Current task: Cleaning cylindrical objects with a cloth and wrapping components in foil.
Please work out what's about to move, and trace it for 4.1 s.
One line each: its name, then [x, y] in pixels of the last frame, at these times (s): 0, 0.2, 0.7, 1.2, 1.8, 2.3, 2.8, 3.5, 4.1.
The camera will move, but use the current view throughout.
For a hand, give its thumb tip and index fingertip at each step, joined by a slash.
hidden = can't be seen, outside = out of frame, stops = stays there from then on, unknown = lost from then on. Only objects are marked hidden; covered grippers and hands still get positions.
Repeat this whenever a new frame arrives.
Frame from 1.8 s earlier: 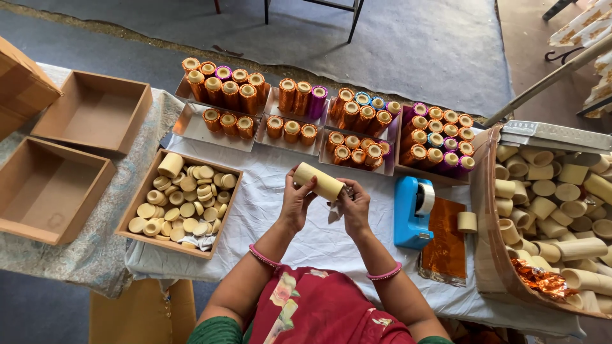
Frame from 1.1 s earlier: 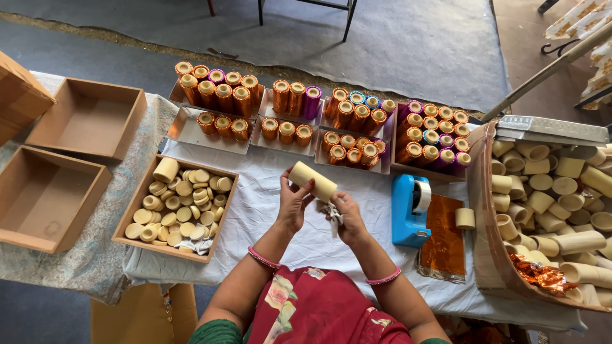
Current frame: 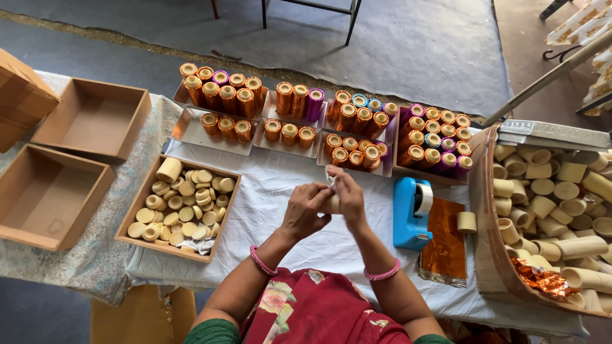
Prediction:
cream cardboard tube: [330, 203] [335, 199] [318, 181] [309, 187] [323, 189] [314, 184] [324, 191] stops
small white wiping cloth: [331, 180] [331, 179] [329, 178] [322, 198] [332, 179] [334, 186] [332, 196] [326, 179] [339, 176]
left hand: [328, 213]/[331, 190] [339, 212]/[331, 186] [309, 177]/[316, 163] [292, 171]/[310, 164] [332, 202]/[322, 174] [321, 196]/[312, 167] [330, 203]/[327, 173] [333, 208]/[331, 187] [333, 202]/[324, 179]
right hand: [338, 178]/[329, 169] [350, 175]/[329, 172] [316, 204]/[322, 173] [318, 211]/[321, 206] [336, 189]/[329, 180] [331, 201]/[329, 195] [339, 181]/[330, 170] [333, 182]/[327, 174] [334, 192]/[333, 181]

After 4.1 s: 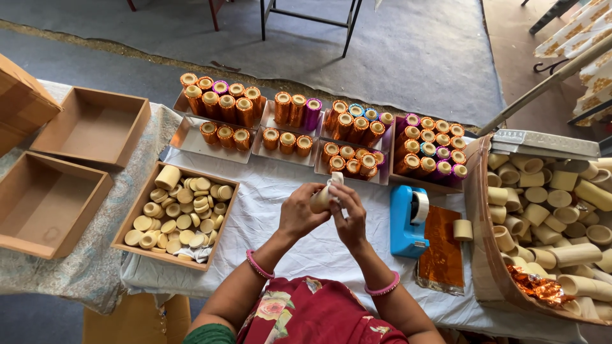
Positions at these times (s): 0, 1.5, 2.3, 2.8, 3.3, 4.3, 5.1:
cream cardboard tube: [323, 198] [311, 200] [306, 191] [312, 193] [309, 196] [313, 208] [313, 209]
small white wiping cloth: [337, 184] [328, 186] [329, 197] [334, 215] [331, 213] [318, 203] [314, 207]
left hand: [331, 210]/[322, 187] [302, 177]/[318, 176] [296, 177]/[296, 178] [304, 183]/[298, 179] [310, 186]/[297, 181] [309, 214]/[314, 198] [311, 215]/[318, 200]
right hand: [331, 200]/[331, 189] [318, 202]/[319, 187] [320, 204]/[326, 194] [333, 202]/[335, 193] [329, 208]/[331, 196] [321, 209]/[318, 201] [321, 213]/[316, 208]

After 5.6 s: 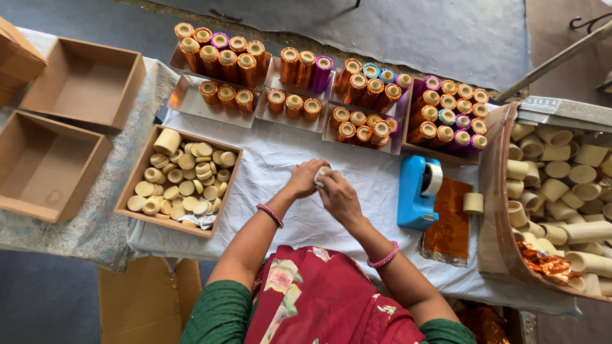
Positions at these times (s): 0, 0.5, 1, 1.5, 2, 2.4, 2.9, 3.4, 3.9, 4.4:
small white wiping cloth: [321, 178] [322, 176] [335, 172] [329, 173] [329, 171] [331, 173] [334, 170] [332, 173] [334, 183] [329, 178]
right hand: [319, 189]/[318, 179] [323, 184]/[319, 179] [335, 180]/[328, 171] [337, 179]/[330, 170] [337, 176]/[330, 165] [333, 184]/[326, 174] [333, 180]/[327, 169] [339, 178]/[333, 165] [338, 190]/[334, 180] [330, 187]/[322, 179]

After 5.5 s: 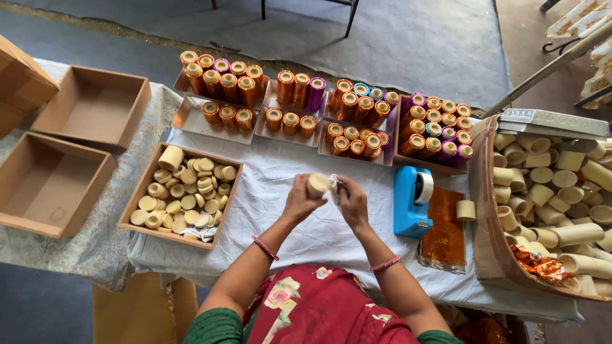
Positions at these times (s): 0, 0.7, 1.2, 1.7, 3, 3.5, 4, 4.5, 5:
small white wiping cloth: [335, 185] [332, 206] [332, 195] [337, 188] [334, 208] [333, 209] [335, 201] [343, 187] [347, 192]
left hand: [326, 198]/[315, 176] [307, 175]/[303, 174] [305, 173]/[303, 173] [310, 174]/[306, 171] [316, 180]/[304, 168] [316, 178]/[305, 168] [325, 186]/[303, 164] [309, 176]/[304, 179] [318, 180]/[312, 183]
right hand: [341, 186]/[339, 176] [336, 197]/[332, 184] [338, 191]/[333, 180] [333, 196]/[335, 181] [333, 203]/[332, 189] [335, 201]/[333, 192] [339, 193]/[335, 184] [339, 201]/[334, 187] [347, 191]/[349, 184]

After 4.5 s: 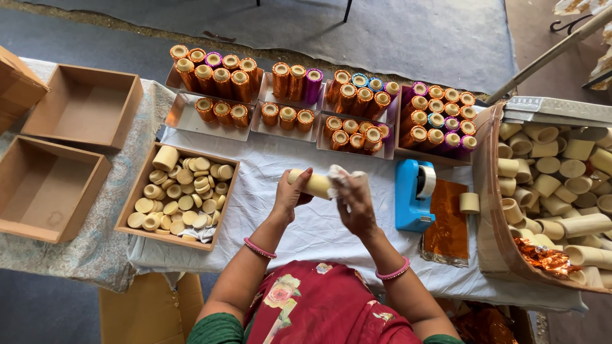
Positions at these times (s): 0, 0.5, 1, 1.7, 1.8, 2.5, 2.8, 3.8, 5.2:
cream cardboard tube: [312, 183] [321, 183] [317, 186] [322, 191] [317, 190] [331, 217] [314, 192] [320, 189] [323, 197]
small white wiping cloth: [343, 181] [348, 185] [340, 190] [327, 181] [341, 182] [333, 200] [325, 200] [334, 199] [336, 195]
left hand: [308, 169]/[303, 173] [317, 174]/[311, 176] [303, 168]/[307, 180] [331, 189]/[320, 184] [313, 175]/[310, 181] [325, 193]/[319, 189] [308, 177]/[305, 184] [323, 201]/[318, 179] [318, 194]/[324, 184]
right hand: [339, 194]/[334, 180] [348, 184]/[350, 176] [337, 197]/[336, 185] [323, 196]/[330, 186] [321, 191]/[326, 179] [311, 213]/[313, 185] [320, 195]/[317, 176] [319, 196]/[327, 186] [331, 200]/[327, 189]

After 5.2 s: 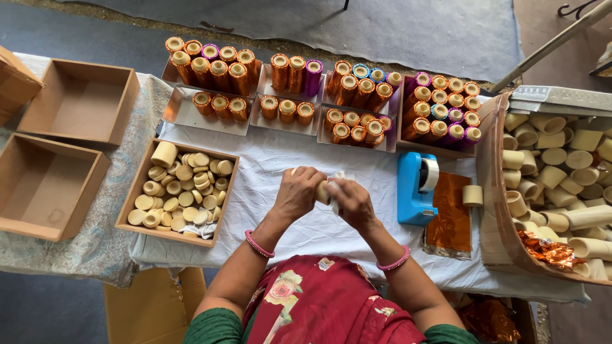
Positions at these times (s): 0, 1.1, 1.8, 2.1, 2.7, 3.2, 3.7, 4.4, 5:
small white wiping cloth: [336, 189] [341, 184] [334, 201] [335, 199] [338, 206] [340, 198] [337, 208] [347, 185] [326, 186]
left hand: [317, 188]/[323, 178] [301, 199]/[309, 186] [309, 180]/[315, 176] [309, 186]/[315, 179] [315, 212]/[321, 188] [312, 187]/[318, 176] [311, 184]/[317, 177] [315, 201]/[318, 182] [317, 174]/[330, 179]
right hand: [331, 194]/[326, 184] [335, 199]/[327, 195] [333, 189]/[328, 181] [339, 193]/[327, 179] [333, 201]/[327, 188] [339, 181]/[337, 184] [333, 202]/[331, 195] [340, 173]/[338, 173] [308, 204]/[312, 176]

